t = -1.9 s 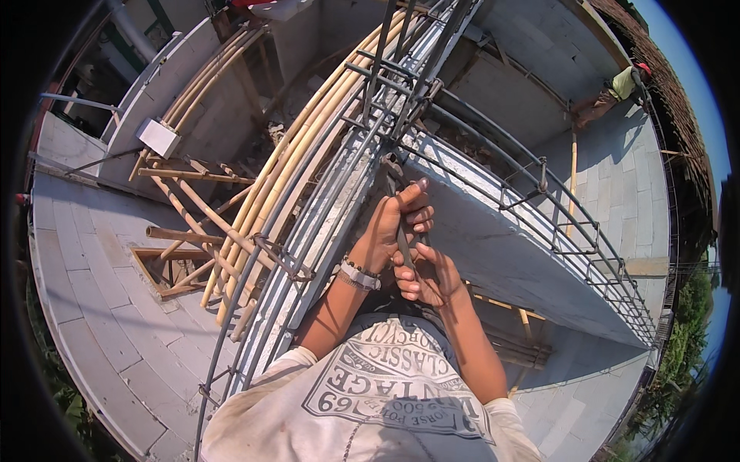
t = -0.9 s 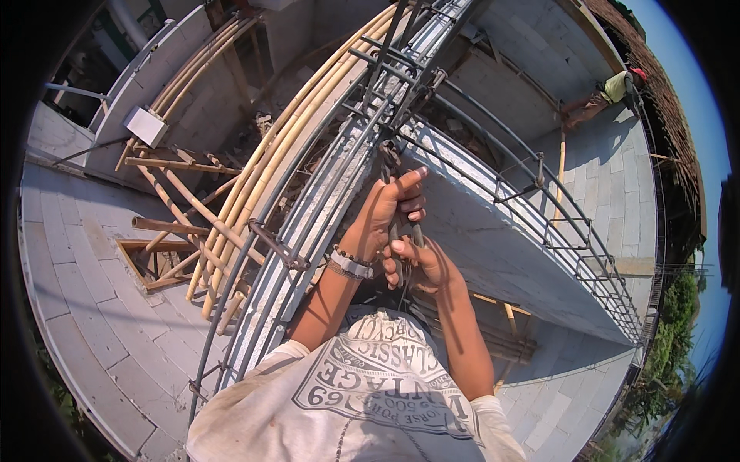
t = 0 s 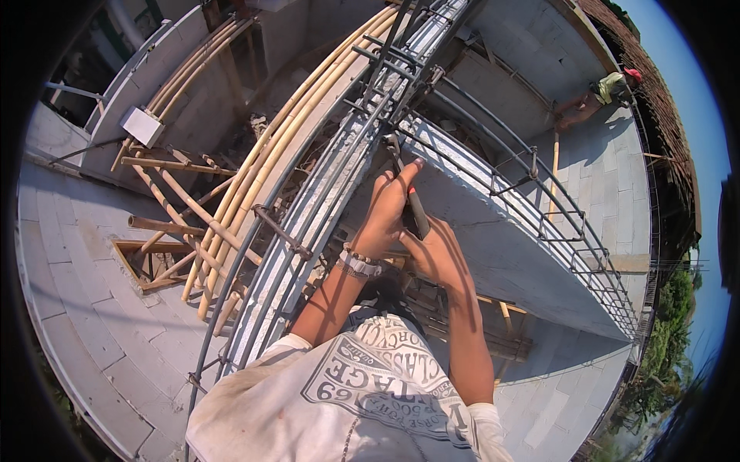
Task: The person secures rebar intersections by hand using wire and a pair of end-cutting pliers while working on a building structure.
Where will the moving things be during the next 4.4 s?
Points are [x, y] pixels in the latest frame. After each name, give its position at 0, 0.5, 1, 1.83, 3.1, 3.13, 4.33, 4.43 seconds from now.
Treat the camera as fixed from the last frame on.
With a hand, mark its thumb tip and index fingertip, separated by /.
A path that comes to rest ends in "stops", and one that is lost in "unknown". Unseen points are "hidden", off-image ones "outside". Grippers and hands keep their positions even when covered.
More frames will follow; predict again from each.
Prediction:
end-cutting pliers with orange-banded handles: [410, 192] [412, 196] [424, 186] [422, 190] [425, 216] [426, 217] [571, 208] [571, 207]
left hand: [418, 163]/[410, 181] [418, 150]/[413, 171] [426, 140]/[428, 160] [434, 148]/[433, 163] [417, 184]/[422, 204] [410, 182]/[419, 203] [461, 180]/[474, 204] [457, 177]/[467, 201]
right hand: [401, 239]/[407, 220] [412, 227]/[404, 231] [437, 232]/[450, 214] [422, 242]/[444, 213] [424, 244]/[424, 237] [426, 244]/[421, 242] [565, 247]/[584, 222] [564, 248]/[582, 223]

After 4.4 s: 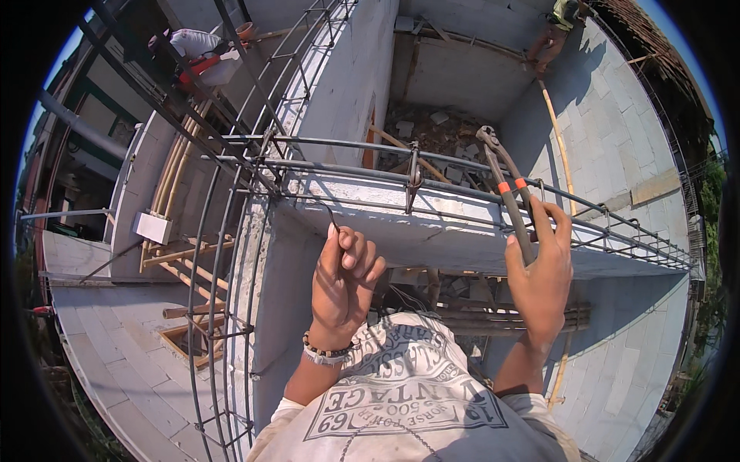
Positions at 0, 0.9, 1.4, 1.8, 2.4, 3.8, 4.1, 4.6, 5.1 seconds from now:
thin tie wire: [332, 219] [304, 196] [352, 252] [385, 288] hidden [384, 295] [374, 301] [374, 257] [382, 249]
left hand: [329, 226]/[343, 248] [294, 199]/[310, 227] [322, 237]/[324, 268] [308, 243]/[313, 272] [306, 221]/[321, 247] [348, 256]/[372, 274] [333, 261]/[357, 281] [290, 239]/[306, 238] [279, 205]/[240, 210]
right hand: [520, 241]/[537, 199] [399, 299]/[397, 305] [398, 302]/[401, 304] [436, 268]/[426, 283] [404, 312]/[409, 319] [403, 304]/[402, 319] [397, 312]/[398, 324] [385, 283]/[382, 295] [389, 268]/[383, 278]

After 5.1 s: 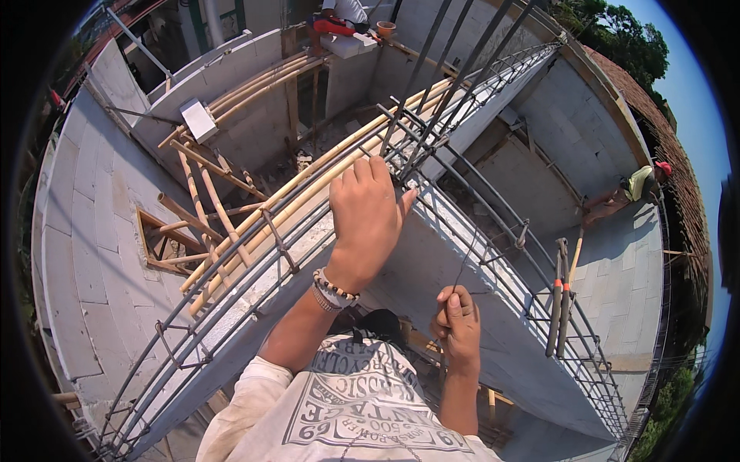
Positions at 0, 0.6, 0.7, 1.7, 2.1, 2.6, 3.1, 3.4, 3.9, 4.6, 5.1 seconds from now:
thin tie wire: [458, 277] [519, 245] [524, 236] [501, 233] [499, 222] [491, 188] [489, 164] [486, 168] [431, 238] [416, 246] [423, 235]
left hand: [410, 191]/[377, 169] [409, 174]/[382, 170] [407, 170]/[384, 164] [404, 165]/[369, 162] [406, 159]/[366, 157] [409, 181]/[377, 161] [388, 173]/[370, 180] [398, 160]/[384, 176] [400, 176]/[381, 171] [432, 217]/[436, 205] [399, 193]/[421, 177]
right hand: [456, 294]/[442, 300] [531, 253]/[521, 252] [529, 248]/[521, 245] [499, 248]/[497, 241] [500, 248]/[498, 242] [501, 208]/[497, 185] [512, 175]/[505, 161] [513, 176]/[505, 163] [435, 252]/[423, 244] [415, 265]/[400, 257] [445, 259]/[418, 248]

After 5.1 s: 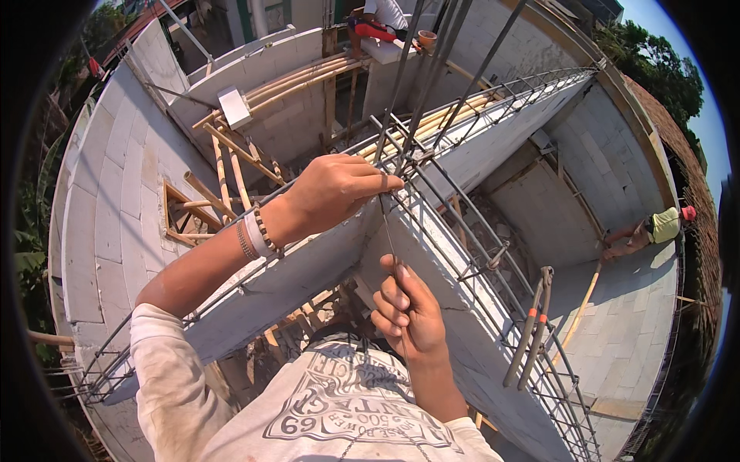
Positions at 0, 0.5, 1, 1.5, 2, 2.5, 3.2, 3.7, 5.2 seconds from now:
thin tie wire: [390, 240] [372, 213] [376, 193] [382, 189] [371, 178] [386, 196] [389, 177] [373, 172] [369, 158]
left hand: [377, 199]/[397, 187] [359, 170]/[373, 146] [359, 185]/[376, 159] [368, 160]/[368, 156] [368, 159]/[368, 156] [368, 160]/[368, 159] [371, 165]/[368, 160] [367, 164]/[368, 154] [365, 148]/[376, 134]
right hand: [406, 266]/[382, 251] [373, 226]/[361, 218] [379, 204]/[369, 193] [389, 194]/[380, 188] [373, 191]/[371, 183] [392, 207]/[378, 205] [398, 188]/[388, 182] [381, 176]/[369, 177] [377, 163]/[363, 161]

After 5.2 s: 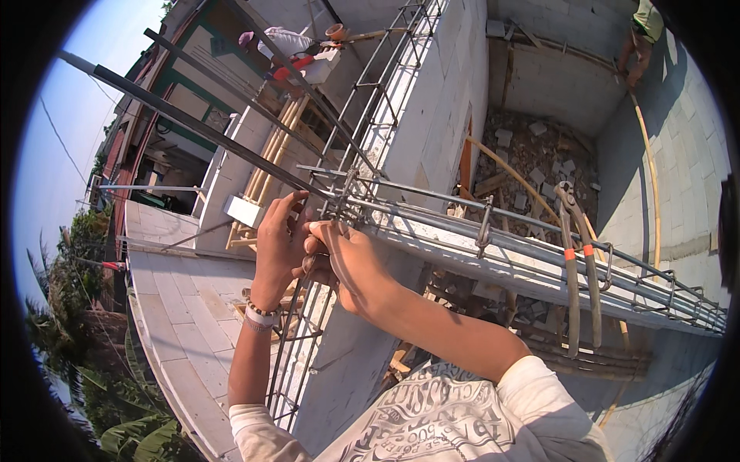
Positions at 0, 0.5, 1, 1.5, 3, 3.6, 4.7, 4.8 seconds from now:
thin tie wire: [312, 222] [327, 233] [329, 235] [347, 235] [353, 226] [349, 229] [339, 236] [342, 241]
left hand: [307, 213]/[304, 194] [313, 200]/[316, 186] [314, 191]/[314, 185] [314, 187]/[310, 180] [332, 187]/[323, 190] [339, 187]/[328, 191] [336, 201]/[333, 178] [334, 197]/[335, 181]
right hand: [315, 225]/[307, 231] [324, 245]/[311, 252] [330, 250]/[317, 259] [352, 243]/[340, 255] [362, 243]/[355, 248] [354, 235]/[345, 248] [339, 247]/[333, 262] [346, 248]/[339, 261]

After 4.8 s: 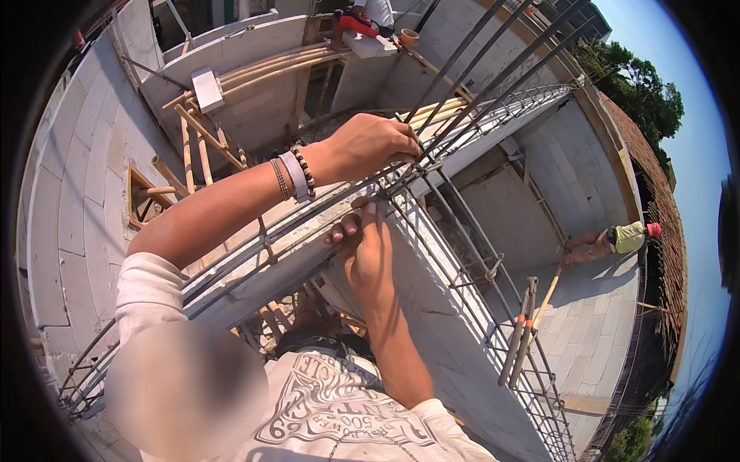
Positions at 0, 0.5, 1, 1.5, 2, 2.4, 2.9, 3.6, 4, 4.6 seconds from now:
thin tie wire: [379, 194] [417, 184] [399, 184] [398, 180] [383, 189] [388, 189] [399, 158] [369, 176] [398, 151] [412, 152]
left hand: [410, 160]/[420, 151] [411, 145]/[411, 143] [415, 152]/[417, 151] [403, 141]/[404, 139] [409, 146]/[411, 140] [411, 145]/[413, 137] [390, 149]/[403, 140] [390, 173]/[377, 156] [389, 155]/[384, 155] [391, 140]/[387, 136]
right hand: [377, 203]/[358, 208] [426, 195]/[425, 187] [409, 193]/[402, 188] [404, 198]/[396, 187] [395, 209]/[378, 199] [394, 199]/[374, 195] [389, 164]/[374, 163] [370, 185]/[359, 190] [406, 156]/[416, 146] [415, 161]/[420, 161]

